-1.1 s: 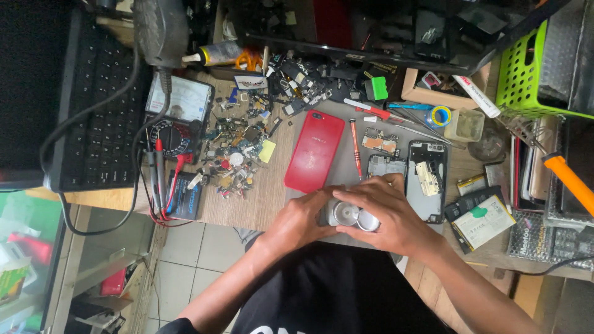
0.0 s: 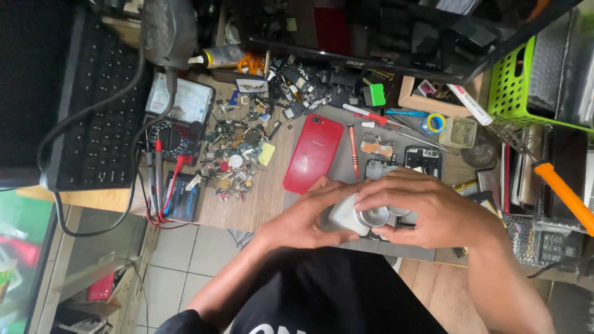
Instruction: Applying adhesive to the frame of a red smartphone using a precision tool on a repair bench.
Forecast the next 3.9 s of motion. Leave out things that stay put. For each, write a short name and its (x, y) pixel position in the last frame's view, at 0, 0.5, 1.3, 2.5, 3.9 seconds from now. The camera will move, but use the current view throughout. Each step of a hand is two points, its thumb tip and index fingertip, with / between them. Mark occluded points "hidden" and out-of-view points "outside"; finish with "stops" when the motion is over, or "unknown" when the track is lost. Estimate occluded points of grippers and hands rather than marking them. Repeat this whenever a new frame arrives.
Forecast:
white plastic bottle: (346, 214) (349, 194) (357, 199) (320, 222) hidden
small round metal cup: (373, 215) (390, 197) (396, 207) hidden hidden
left hand: (355, 241)/(366, 190) (357, 220)/(362, 172) (359, 216)/(365, 180) (342, 238)/(346, 208) (333, 227)/(337, 211)
right hand: (371, 229)/(356, 212) (387, 220)/(381, 189) (396, 228)/(386, 199) (351, 230)/(354, 237) (333, 228)/(332, 229)

